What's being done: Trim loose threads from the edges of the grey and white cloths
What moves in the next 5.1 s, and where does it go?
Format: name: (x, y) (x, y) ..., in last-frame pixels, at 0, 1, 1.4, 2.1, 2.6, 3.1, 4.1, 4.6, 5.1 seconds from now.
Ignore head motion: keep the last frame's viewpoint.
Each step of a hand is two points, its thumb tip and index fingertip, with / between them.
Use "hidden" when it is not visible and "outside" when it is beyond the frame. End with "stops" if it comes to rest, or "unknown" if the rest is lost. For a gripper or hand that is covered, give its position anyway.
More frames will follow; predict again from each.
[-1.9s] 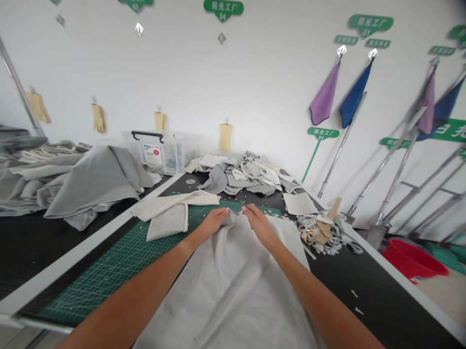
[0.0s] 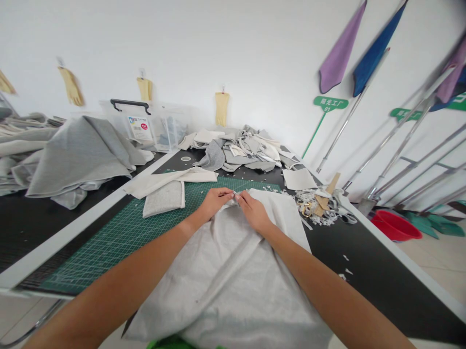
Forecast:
large light grey cloth: (233, 269) (232, 267) (235, 264) (241, 249) (250, 244) (250, 241) (252, 245) (252, 248) (253, 254)
small blue thread snips: hidden hidden (254, 194) (279, 199) (292, 202) (281, 192) (276, 200) stops
left hand: (235, 195)/(236, 196) (236, 193)/(237, 197) (221, 187)/(221, 188) (231, 192)/(236, 192) (241, 211)/(241, 205) (266, 190)/(266, 177) (262, 194)/(261, 200) (262, 196)/(261, 198) (262, 194)/(264, 196)
right hand: (239, 197)/(240, 204) (245, 192)/(245, 201) (249, 190)/(251, 197) (287, 202)/(292, 204) (292, 203)/(294, 206) (274, 192)/(273, 195) (272, 199)/(271, 202) stops

